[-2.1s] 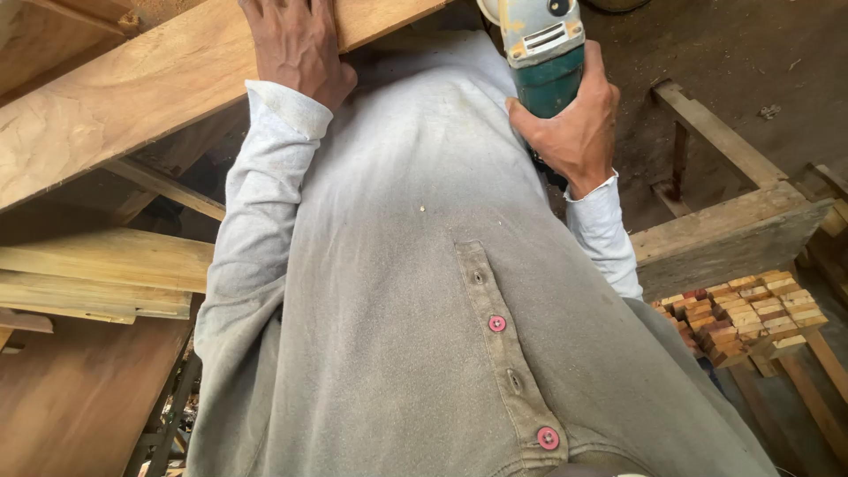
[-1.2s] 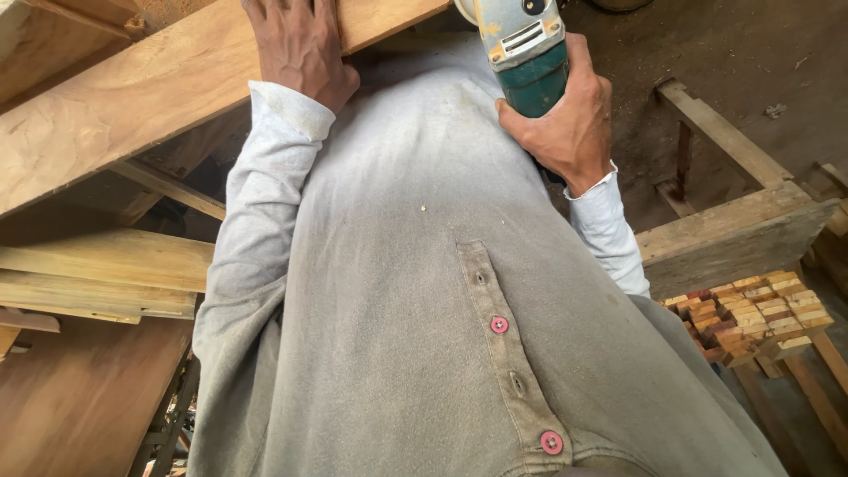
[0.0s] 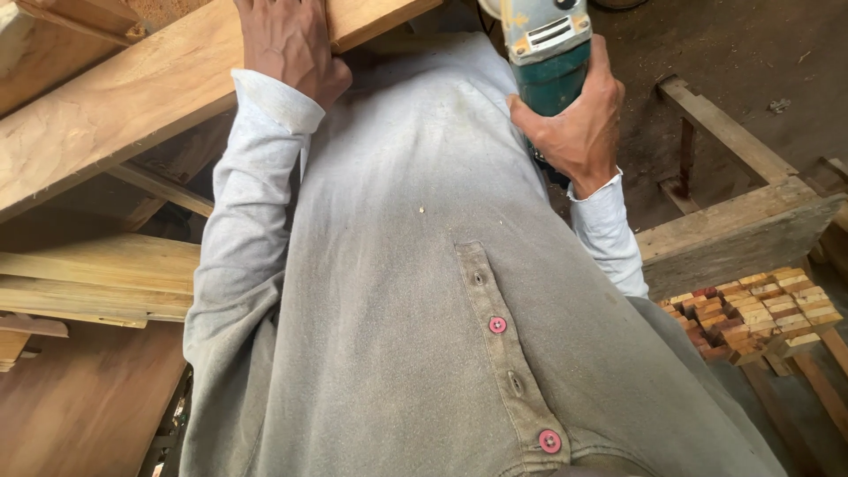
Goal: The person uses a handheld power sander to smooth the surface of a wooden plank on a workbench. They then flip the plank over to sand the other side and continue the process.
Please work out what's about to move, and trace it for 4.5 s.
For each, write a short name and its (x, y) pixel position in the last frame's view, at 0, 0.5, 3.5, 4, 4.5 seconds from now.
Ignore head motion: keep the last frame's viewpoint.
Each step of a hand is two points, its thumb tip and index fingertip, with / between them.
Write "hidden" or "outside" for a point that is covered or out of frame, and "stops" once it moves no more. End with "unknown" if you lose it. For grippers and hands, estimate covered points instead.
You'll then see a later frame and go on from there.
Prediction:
teal handheld power sander: (550, 62) (524, 61) outside outside outside
long wooden plank with tenon ends: (159, 87) (154, 88) hidden hidden (94, 75)
right hand: (511, 94)/(566, 47) (493, 98)/(541, 49) (465, 14)/outside (470, 13)/outside (493, 31)/outside

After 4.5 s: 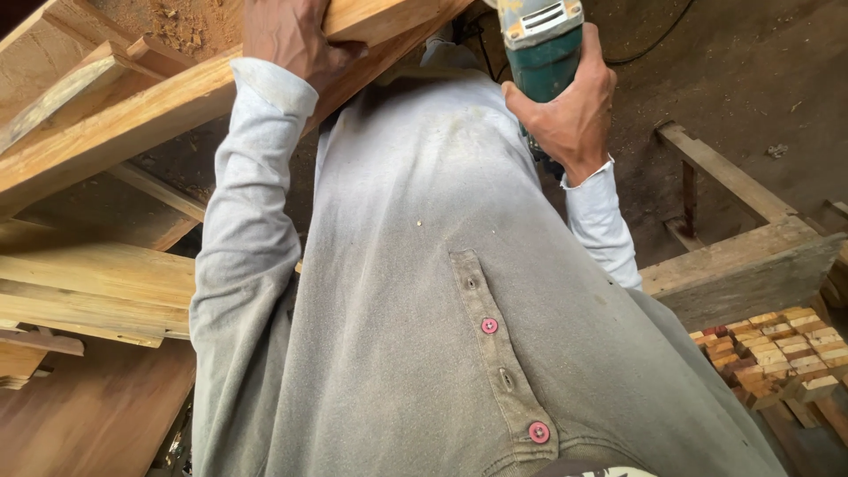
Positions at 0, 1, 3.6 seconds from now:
teal handheld power sander: (543, 50) (524, 60) (573, 45)
left hand: (346, 50)/(325, 1) (353, 52)/(346, 7) (374, 47)/outside
right hand: (502, 80)/(555, 43) (495, 93)/(539, 51) (525, 74)/(567, 33)

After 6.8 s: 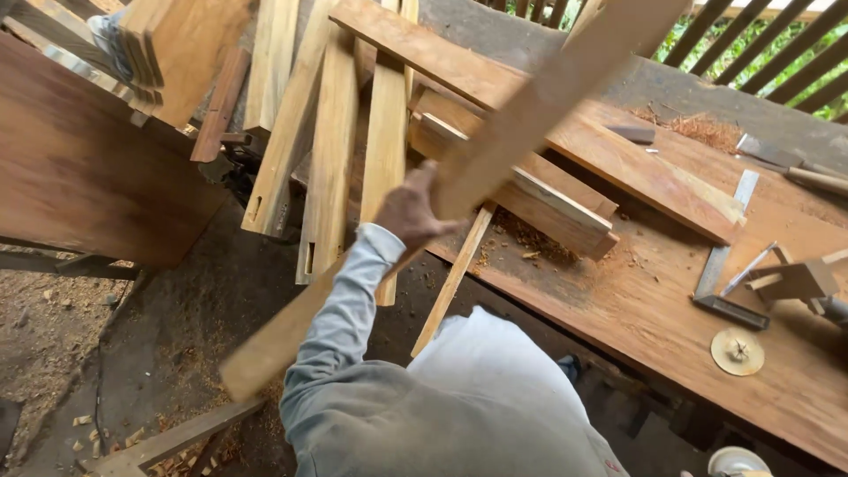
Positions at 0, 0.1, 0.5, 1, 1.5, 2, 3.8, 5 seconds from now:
teal handheld power sander: hidden hidden outside outside outside outside (725, 463) outside
long wooden plank with tenon ends: (457, 186) (459, 226) (441, 238) (504, 244) (531, 257) (544, 264) hidden (545, 264)
left hand: (465, 227)/(443, 173) (484, 256)/(479, 192) (487, 303)/(531, 263) (559, 338)/(606, 302) (602, 357)/(665, 327) (607, 365)/(663, 327) unknown

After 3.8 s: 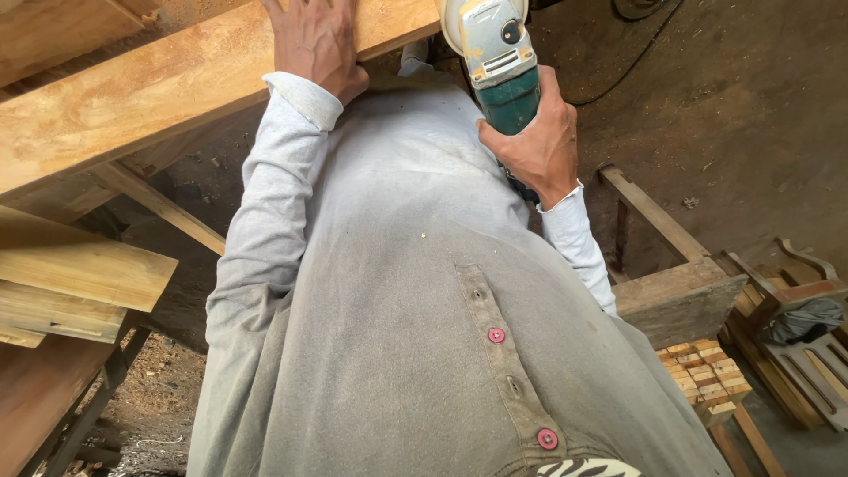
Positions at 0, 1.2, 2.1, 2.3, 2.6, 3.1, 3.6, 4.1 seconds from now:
teal handheld power sander: (505, 90) (537, 89) (526, 84) (526, 85) (527, 87) (506, 92) (503, 90) (523, 94)
right hand: (480, 119)/(520, 86) (497, 112)/(544, 79) (490, 108)/(534, 77) (491, 111)/(531, 77) (492, 113)/(533, 83) (482, 122)/(520, 92) (482, 120)/(517, 87) (491, 117)/(534, 92)

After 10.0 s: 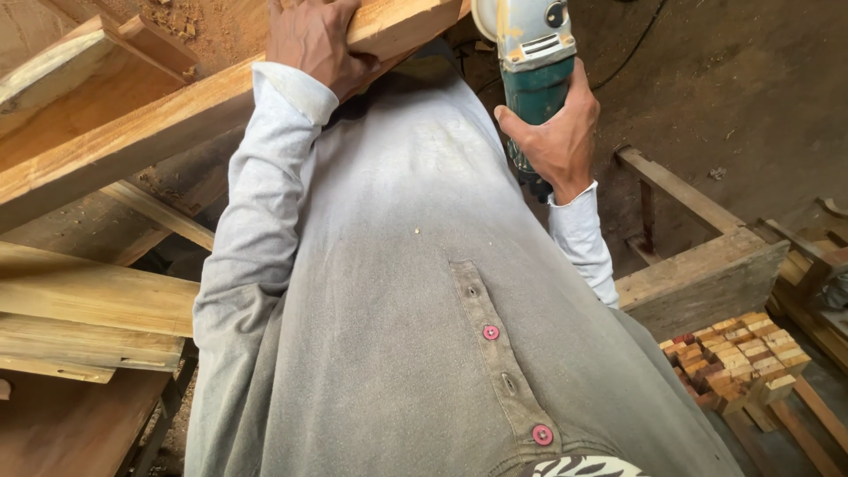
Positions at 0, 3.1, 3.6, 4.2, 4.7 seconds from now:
teal handheld power sander: (537, 80) (529, 52) (539, 50) (553, 88) (554, 99)
long wooden plank with tenon ends: (166, 133) (151, 121) (158, 123) (166, 125) (185, 115)
left hand: (374, 60)/(353, 14) (372, 62)/outside unknown
right hand: (497, 106)/(540, 64) (489, 79)/(525, 48) (498, 78)/(533, 45) (514, 111)/(551, 82) (514, 122)/(553, 84)

